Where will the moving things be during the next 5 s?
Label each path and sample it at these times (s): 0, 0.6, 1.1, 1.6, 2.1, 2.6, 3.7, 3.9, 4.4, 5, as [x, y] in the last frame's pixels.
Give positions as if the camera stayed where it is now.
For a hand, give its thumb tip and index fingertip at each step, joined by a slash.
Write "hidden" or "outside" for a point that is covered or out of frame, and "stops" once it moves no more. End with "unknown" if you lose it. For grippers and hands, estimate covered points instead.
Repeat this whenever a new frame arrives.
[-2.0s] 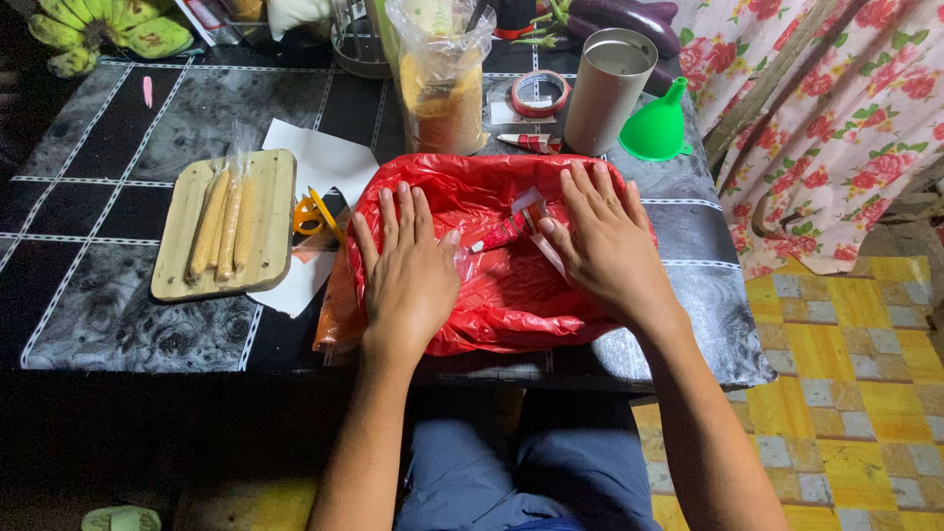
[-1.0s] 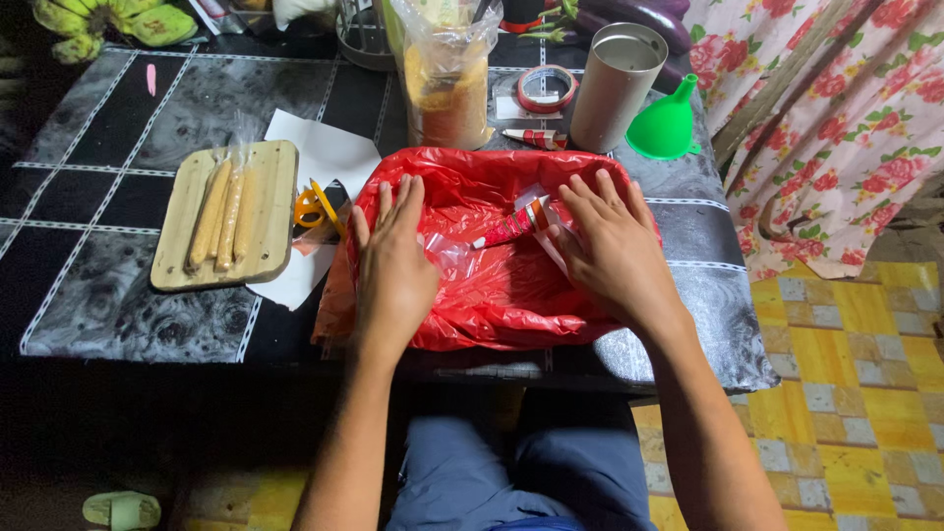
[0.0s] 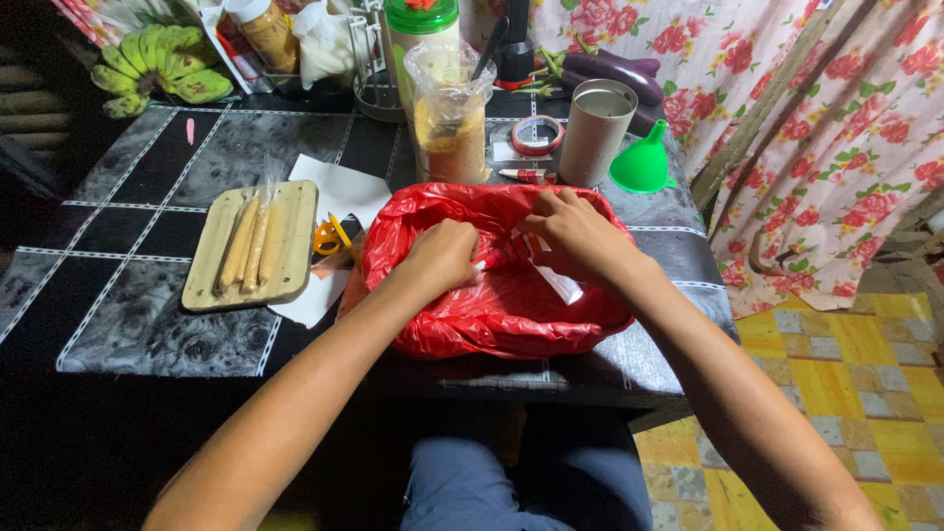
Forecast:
red paper cone funnel: [506, 252] [511, 208] [505, 195] [496, 192] [501, 191] [505, 182] [510, 180] [510, 182] [507, 189] [519, 186]
narrow clear plastic sleeve: [472, 276] [463, 254] [454, 240] [450, 242] [450, 246] [453, 219] [458, 207] [458, 208] [457, 214] [464, 207]
left hand: [475, 281]/[462, 261] [479, 231]/[482, 210] [475, 215]/[482, 193] [461, 209]/[475, 163] [470, 211]/[470, 202] [464, 220]/[471, 197] [460, 211]/[456, 193] [465, 217]/[455, 193] [463, 213]/[464, 194] [464, 211]/[463, 184]
right hand: [537, 260]/[517, 229] [539, 212]/[526, 180] [534, 204]/[511, 165] [528, 189]/[516, 150] [532, 191]/[511, 140] [538, 174]/[525, 138] [549, 171]/[533, 134] [547, 177]/[535, 136] [542, 182]/[528, 143] [553, 180]/[544, 149]

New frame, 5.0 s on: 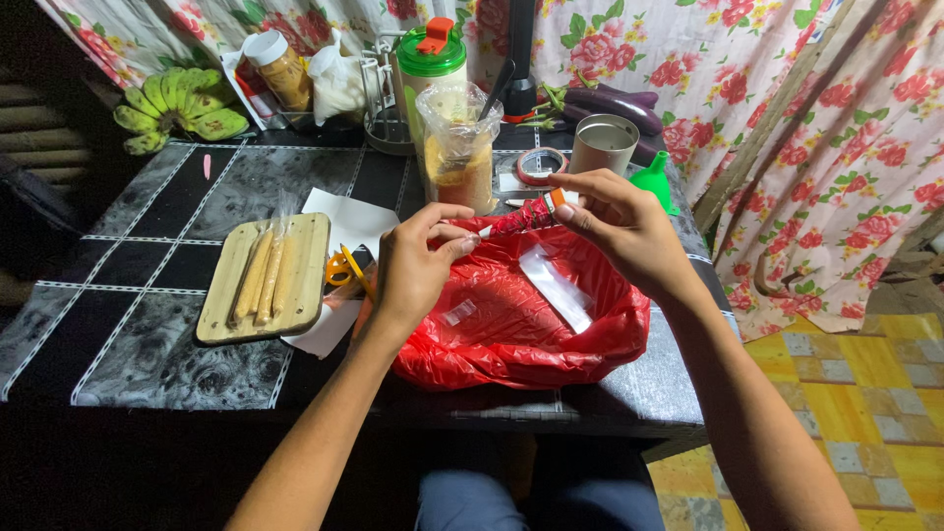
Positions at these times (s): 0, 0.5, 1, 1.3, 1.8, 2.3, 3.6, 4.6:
right hand: [559, 212]/[549, 182] [554, 220]/[542, 183] [566, 217]/[555, 195] [566, 219]/[559, 192] [563, 224]/[558, 189] [563, 218]/[556, 184] [555, 221]/[548, 188] [562, 244]/[556, 198]

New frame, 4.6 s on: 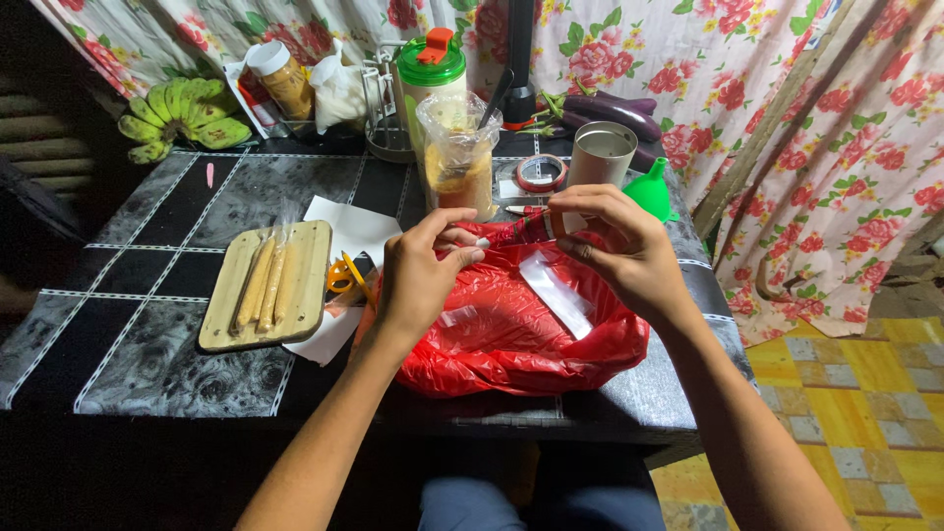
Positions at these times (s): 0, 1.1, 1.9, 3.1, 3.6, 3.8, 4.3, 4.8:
red paper cone funnel: [524, 232] [525, 233] [521, 231] [522, 235] [504, 226] [495, 216] [447, 214] [412, 200]
narrow clear plastic sleeve: [470, 248] [475, 252] [446, 257] hidden [483, 277] [482, 281] [440, 284] [415, 268]
black spoon: [494, 103] [494, 103] [494, 103] [494, 103] [494, 103] [494, 103] [488, 108] [453, 98]
left hand: [476, 250]/[475, 212] [478, 253]/[475, 219] [475, 251]/[475, 219] [488, 260]/[492, 226] [486, 269]/[494, 238] [481, 260]/[483, 233] [439, 252]/[439, 235] [412, 241]/[408, 224]
right hand: [562, 250]/[555, 205] [561, 237]/[556, 200] [558, 238]/[552, 204] [558, 239]/[542, 196] [548, 215]/[539, 165] [509, 245]/[491, 244] [520, 104]/[513, 110] [476, 78]/[480, 83]

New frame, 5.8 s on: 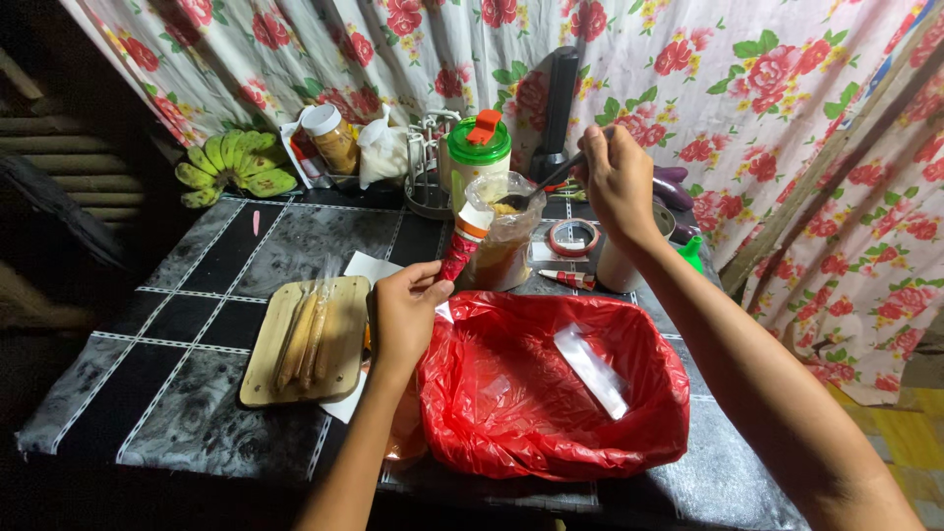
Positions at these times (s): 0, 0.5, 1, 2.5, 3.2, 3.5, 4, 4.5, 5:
red paper cone funnel: [460, 248] [463, 220] [466, 213] [480, 216] [487, 214] [486, 214] [480, 213] [476, 214] [451, 221]
narrow clear plastic sleeve: [443, 313] [429, 295] [430, 285] [463, 280] [475, 276] [474, 277] [470, 279] [466, 288] [458, 287]
black spoon: [552, 178] [563, 165] [570, 135] [506, 114] [488, 113] [491, 103] [493, 108] [523, 113] [506, 193]
left hand: [449, 285]/[443, 265] [446, 253]/[444, 235] [449, 242]/[449, 223] [471, 247]/[472, 232] [482, 248]/[480, 231] [481, 250]/[481, 234] [476, 249]/[474, 231] [472, 250]/[467, 233] [452, 253]/[451, 242]
right hand: [590, 127]/[585, 150] [606, 114]/[599, 138] [632, 76]/[620, 101] [502, 43]/[512, 74] [469, 43]/[479, 65] [478, 30]/[493, 60] [494, 49]/[506, 66] [582, 33]/[575, 63] [512, 173]/[528, 179]

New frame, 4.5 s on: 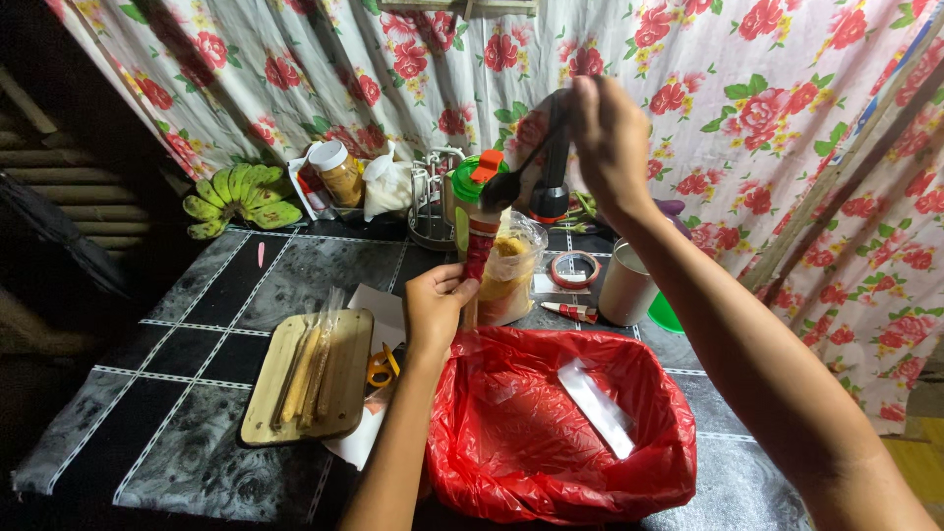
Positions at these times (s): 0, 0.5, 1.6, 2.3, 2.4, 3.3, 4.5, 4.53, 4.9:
red paper cone funnel: [479, 248] [455, 255] [476, 264] [487, 245] stops
narrow clear plastic sleeve: [469, 320] [462, 320] [452, 335] [466, 312] [468, 311] [472, 312] stops
black spoon: [528, 158] [511, 231] [561, 190] [539, 163] [536, 158] [504, 150] [531, 168] [531, 168] [543, 160]
left hand: [475, 283]/[471, 266] [456, 287]/[456, 275] [467, 298]/[464, 282] [477, 276]/[478, 259] stops
right hand: [583, 82]/[577, 108] [515, 210]/[531, 216] [603, 136]/[593, 157] [573, 93]/[569, 120] [562, 89]/[565, 119] [507, 84]/[514, 109] [564, 118]/[562, 129] [566, 120]/[563, 131] [605, 111]/[588, 126]

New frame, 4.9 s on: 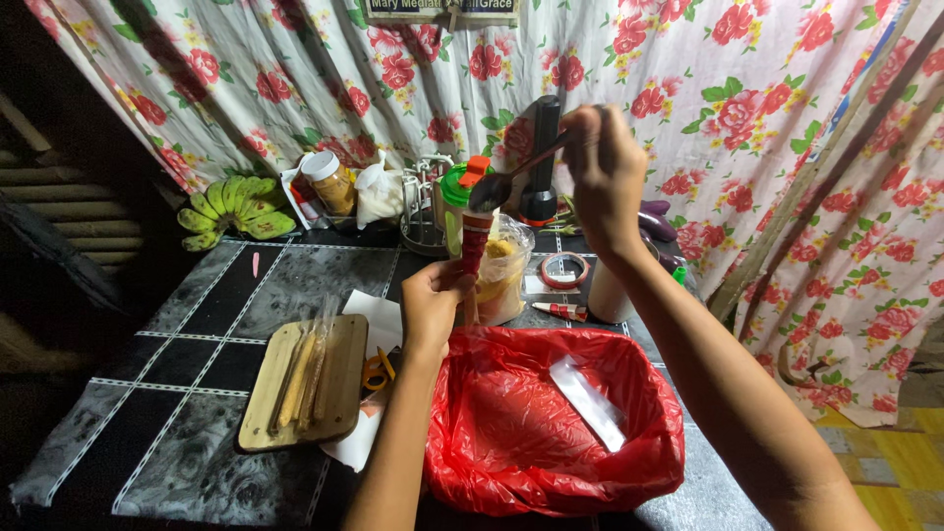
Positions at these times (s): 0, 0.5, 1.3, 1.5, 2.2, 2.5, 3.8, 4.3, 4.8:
red paper cone funnel: [474, 246] [459, 265] [466, 263] [465, 260] [466, 256] [479, 251] [480, 238] [476, 236] [466, 243]
narrow clear plastic sleeve: [470, 314] [461, 331] [453, 326] [448, 325] [445, 321] [454, 316] [472, 306] [469, 303] [463, 310]
black spoon: [527, 164] [510, 228] [542, 200] [546, 196] [555, 178] [546, 166] [503, 150] [508, 159] [563, 168]
left hand: [471, 278]/[470, 260] [460, 296]/[456, 286] [459, 295]/[456, 279] [457, 291]/[455, 274] [456, 288]/[454, 272] [467, 282]/[466, 265] [478, 271]/[475, 257] [472, 272]/[470, 256] [465, 273]/[462, 260]
right hand: [582, 115]/[568, 130] [529, 192]/[528, 201] [571, 152]/[565, 172] [582, 141]/[574, 164] [602, 116]/[588, 140] [588, 98]/[576, 125] [516, 88]/[519, 106] [534, 109]/[534, 126] [621, 125]/[603, 147]

